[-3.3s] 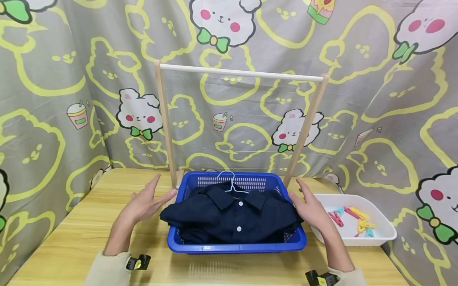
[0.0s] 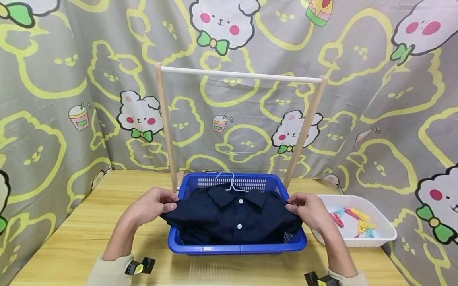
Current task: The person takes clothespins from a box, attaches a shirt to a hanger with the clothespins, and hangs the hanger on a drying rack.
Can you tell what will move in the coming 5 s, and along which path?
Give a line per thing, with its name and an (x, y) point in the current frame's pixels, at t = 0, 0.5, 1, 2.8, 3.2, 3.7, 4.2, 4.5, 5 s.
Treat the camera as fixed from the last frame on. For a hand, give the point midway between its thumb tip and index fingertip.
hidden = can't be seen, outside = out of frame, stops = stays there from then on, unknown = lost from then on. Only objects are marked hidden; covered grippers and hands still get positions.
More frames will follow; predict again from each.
navy polo shirt on a light blue hanger: (233, 214) (234, 211) (236, 208) (233, 201) (236, 203) stops
left hand: (176, 207) (176, 198) (178, 188) (175, 177) (179, 178) (183, 175) (188, 177) stops
right hand: (289, 208) (292, 202) (296, 196) (289, 178) (292, 180) (295, 179) stops

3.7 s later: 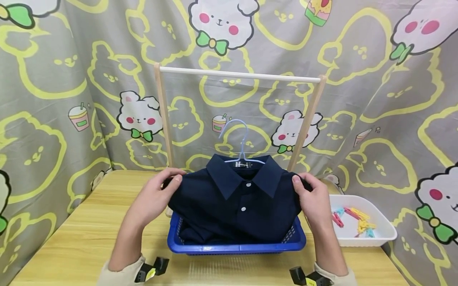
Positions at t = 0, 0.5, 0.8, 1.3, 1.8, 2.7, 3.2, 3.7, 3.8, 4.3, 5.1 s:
left hand: (182, 175) (187, 177) (191, 180) (189, 179) (188, 177) (189, 177) (192, 187) stops

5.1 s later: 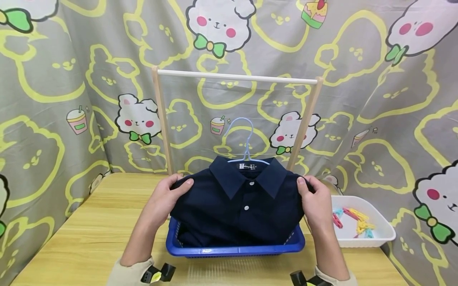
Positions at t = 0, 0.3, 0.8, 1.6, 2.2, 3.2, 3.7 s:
left hand: (189, 186) (189, 187) (187, 193) (187, 195) (185, 195) stops
right hand: (300, 180) (301, 180) (299, 179) (293, 180) (292, 177) (308, 165) (316, 175)

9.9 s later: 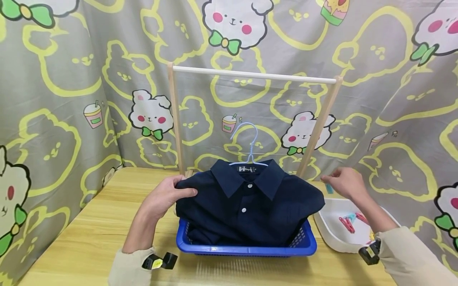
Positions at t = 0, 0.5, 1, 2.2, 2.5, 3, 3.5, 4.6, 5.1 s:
teal clothespin: (328, 187) (319, 173) (307, 164) (281, 152) (270, 149) (248, 153) (233, 162) (212, 167) (211, 169)
right hand: (329, 181) (321, 165) (311, 158) (285, 145) (273, 145) (251, 151) (233, 160) (211, 168) (212, 170)

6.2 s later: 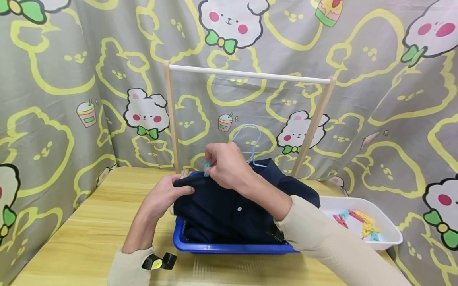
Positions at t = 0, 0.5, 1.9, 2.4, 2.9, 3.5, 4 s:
right hand: (208, 168) (201, 165) (207, 160) (215, 158) (228, 159) (247, 154) (266, 150)

